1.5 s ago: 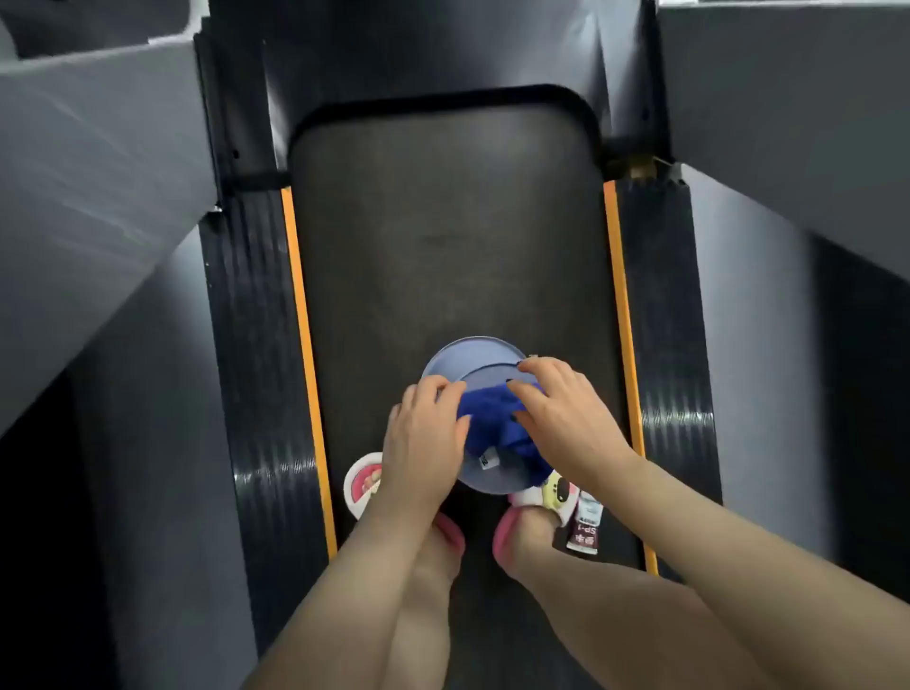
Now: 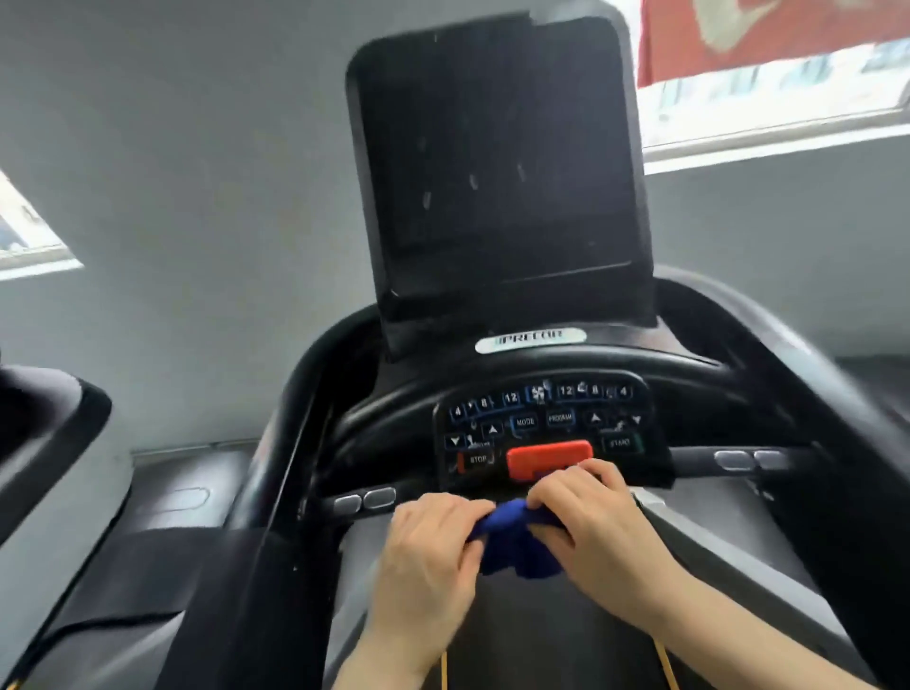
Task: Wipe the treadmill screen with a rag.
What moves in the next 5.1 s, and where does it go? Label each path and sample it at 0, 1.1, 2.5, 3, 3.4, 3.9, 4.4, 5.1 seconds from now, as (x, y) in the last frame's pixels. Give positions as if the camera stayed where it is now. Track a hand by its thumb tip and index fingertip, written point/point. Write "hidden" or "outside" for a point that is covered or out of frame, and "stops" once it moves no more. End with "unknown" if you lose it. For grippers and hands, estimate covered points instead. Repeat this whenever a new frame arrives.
blue rag: (515, 538) (417, 331) (482, 110) (462, 78) (452, 92) (434, 99) (444, 97) (422, 107)
left hand: (474, 546)/(491, 510) (370, 283)/(365, 273) (442, 141)/(479, 96) (378, 164)/(370, 132) stops
right hand: (536, 518)/(534, 514) (424, 299)/(419, 286) (482, 94)/(478, 66) (468, 71)/(458, 56) (448, 90)/(448, 78) (425, 84)/(420, 83) (435, 83)/(435, 85) (414, 94)/(411, 91)

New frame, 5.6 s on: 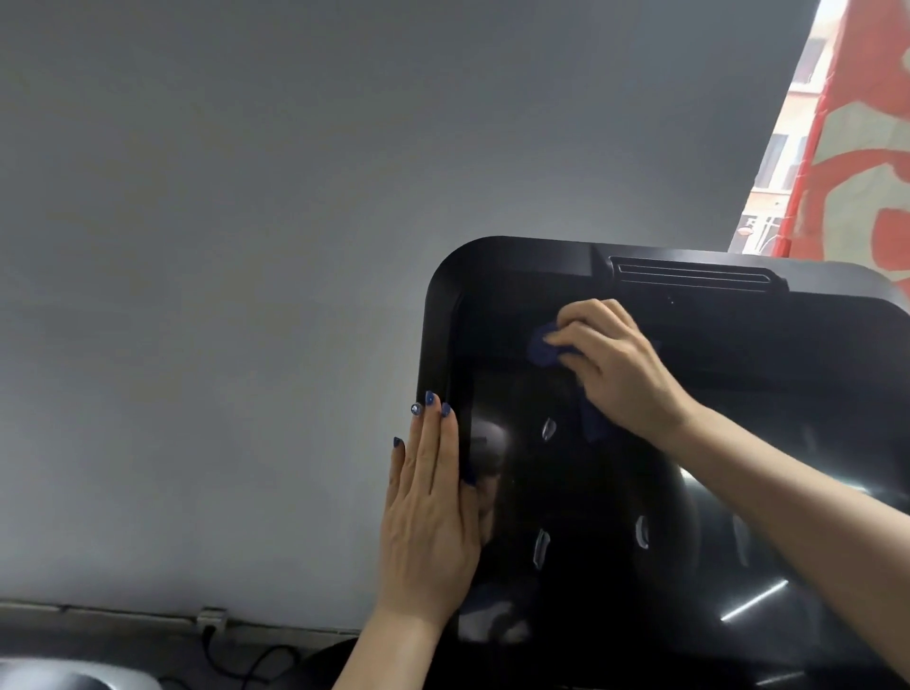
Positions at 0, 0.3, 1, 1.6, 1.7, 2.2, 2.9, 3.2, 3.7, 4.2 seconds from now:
blue rag: (572, 370) (523, 367) (497, 390) (514, 384) (492, 399) (505, 411) (551, 409) (581, 426) (549, 455) (538, 453)
left hand: (464, 467)/(445, 409) (463, 468)/(440, 410) (462, 469)/(439, 410) (451, 485)/(435, 422) (452, 484)/(436, 421) (453, 490)/(436, 426) (451, 493)/(433, 431) (450, 492)/(433, 429) (452, 494)/(435, 431) (446, 503)/(434, 434)
right hand: (562, 345)/(556, 335) (510, 346)/(503, 337) (474, 376)/(468, 376) (492, 359)/(485, 357) (476, 374)/(467, 373) (479, 391)/(475, 392) (527, 386)/(523, 383) (558, 396)/(553, 395) (525, 437)/(518, 431) (513, 431)/(505, 425)

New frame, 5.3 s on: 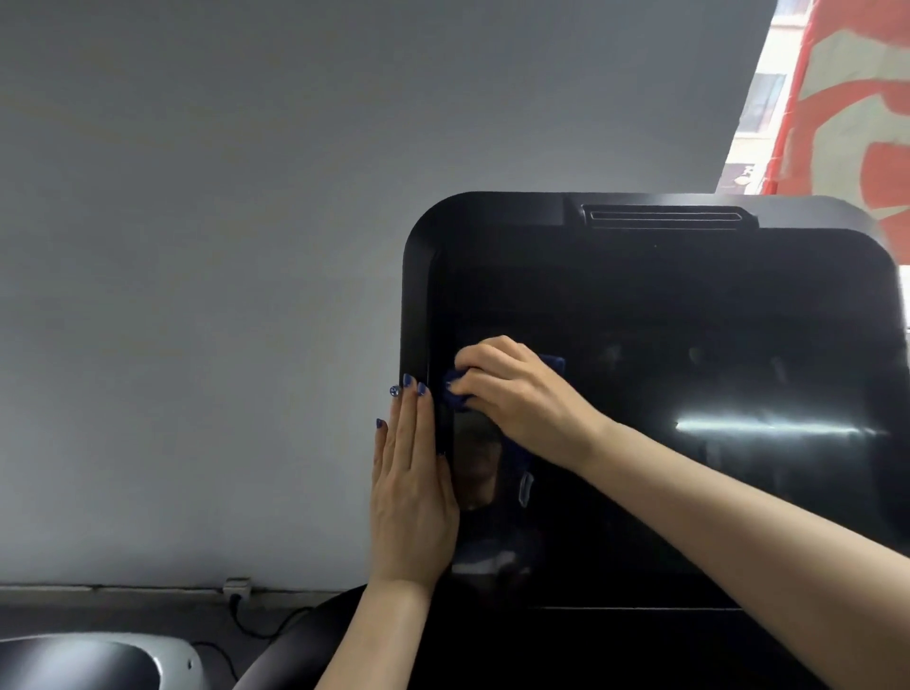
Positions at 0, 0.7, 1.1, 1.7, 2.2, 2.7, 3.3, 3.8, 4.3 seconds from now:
blue rag: (491, 401) (578, 422) (570, 426) (555, 415) (624, 407) (595, 382) (586, 307) (642, 323) (653, 319)
right hand: (459, 395)/(456, 391) (538, 383)/(532, 369) (542, 400)/(521, 345) (541, 410)/(517, 354) (610, 384)/(588, 360) (591, 365)/(568, 325) (590, 292)/(561, 270) (641, 301)/(615, 279) (647, 302)/(621, 283)

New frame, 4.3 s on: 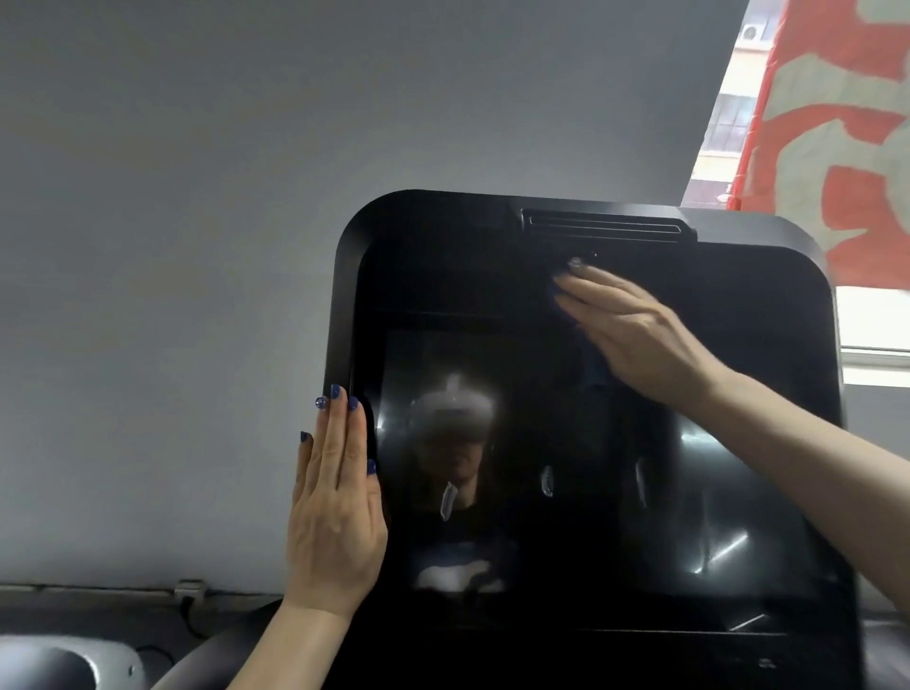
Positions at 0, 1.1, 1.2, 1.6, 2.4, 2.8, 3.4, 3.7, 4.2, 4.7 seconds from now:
blue rag: (590, 330) (726, 345) (708, 338) (762, 330) (736, 432) (725, 434) (698, 406) (693, 393) (685, 371) (660, 388)
left hand: (367, 463)/(352, 400) (399, 441)/(389, 381) (398, 443)/(389, 383) (400, 447)/(391, 385) (403, 449)/(394, 390) (403, 450)/(396, 392) (400, 449)/(395, 390) (398, 447)/(389, 388) (394, 455)/(391, 396) (396, 456)/(392, 399)
right hand: (583, 313)/(560, 292) (716, 329)/(694, 304) (702, 327)/(679, 302) (762, 316)/(742, 289) (746, 420)/(731, 386) (734, 419)/(711, 389) (703, 388)/(684, 362) (702, 380)/(690, 348) (692, 365)/(685, 327) (673, 396)/(645, 356)

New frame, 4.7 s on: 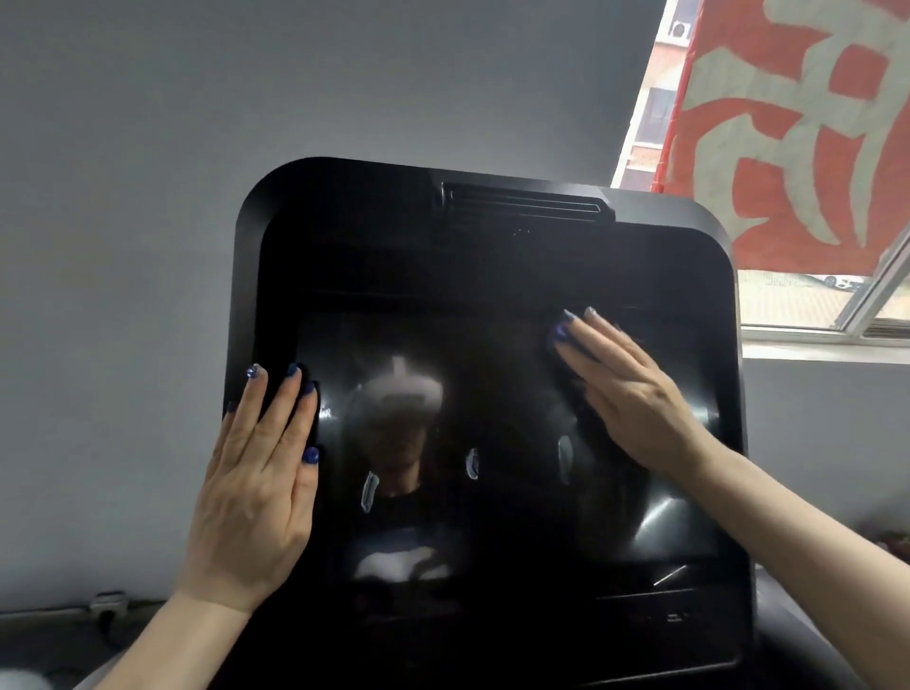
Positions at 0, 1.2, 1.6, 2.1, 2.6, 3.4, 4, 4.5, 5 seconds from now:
blue rag: (580, 367) (537, 379) (536, 385) (568, 373) (609, 368) (676, 394) (652, 414) (641, 442) (657, 430)
left hand: (309, 448)/(304, 387) (307, 452)/(300, 387) (307, 451)/(298, 387) (306, 449)/(300, 386) (306, 449)/(297, 385) (309, 449)/(300, 389) (309, 452)/(303, 390) (425, 561)/(421, 480) (506, 580)/(499, 511)
right hand: (592, 374)/(566, 335) (540, 384)/(507, 344) (534, 380)/(493, 353) (565, 372)/(533, 342) (610, 359)/(580, 328) (680, 392)/(666, 352) (658, 409)/(650, 367) (652, 441)/(642, 396) (668, 436)/(654, 388)

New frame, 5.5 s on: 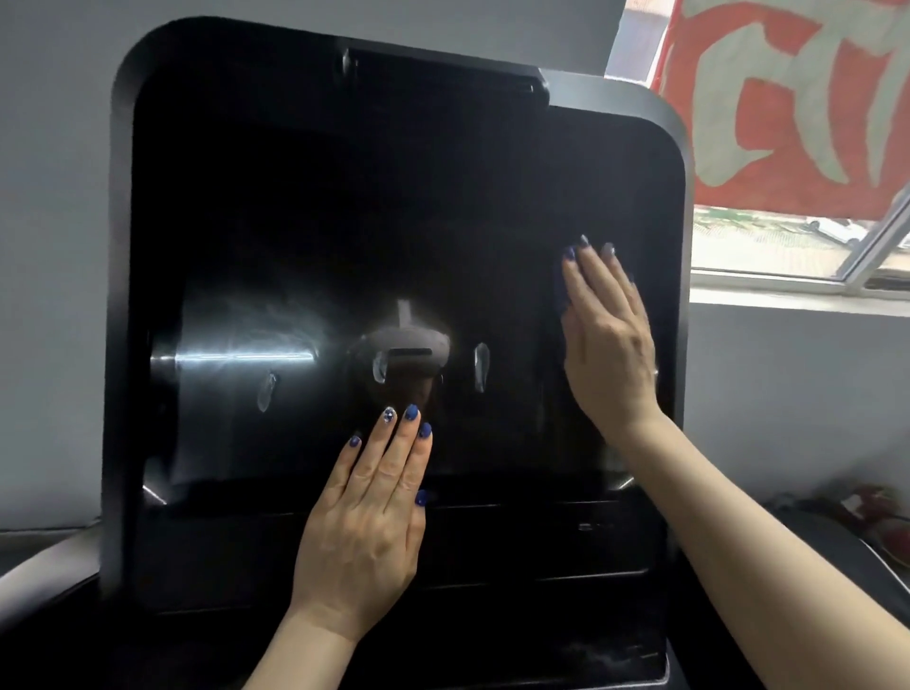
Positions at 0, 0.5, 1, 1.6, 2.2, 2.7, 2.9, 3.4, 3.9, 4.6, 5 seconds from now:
blue rag: (576, 299) (606, 288) (596, 404) (582, 374) (591, 417) (599, 421) (560, 436) (594, 460) (613, 339) (593, 455) (519, 462)
left hand: (410, 490)/(413, 425) (412, 488)/(413, 427) (410, 489)/(411, 426) (408, 488)/(409, 426) (413, 487)/(414, 425) (412, 482)/(415, 423) (411, 486)/(414, 424) (413, 486)/(414, 424) (413, 486)/(412, 424) (380, 501)/(394, 440) (328, 499)/(334, 436)
right hand: (577, 301)/(575, 258) (604, 287)/(611, 244) (603, 418)/(603, 375) (590, 384)/(583, 340) (594, 424)/(556, 400) (617, 434)/(561, 422) (553, 458)/(509, 448) (599, 474)/(547, 462) (621, 339)/(622, 304) (603, 458)/(579, 426) (523, 472)/(485, 451)

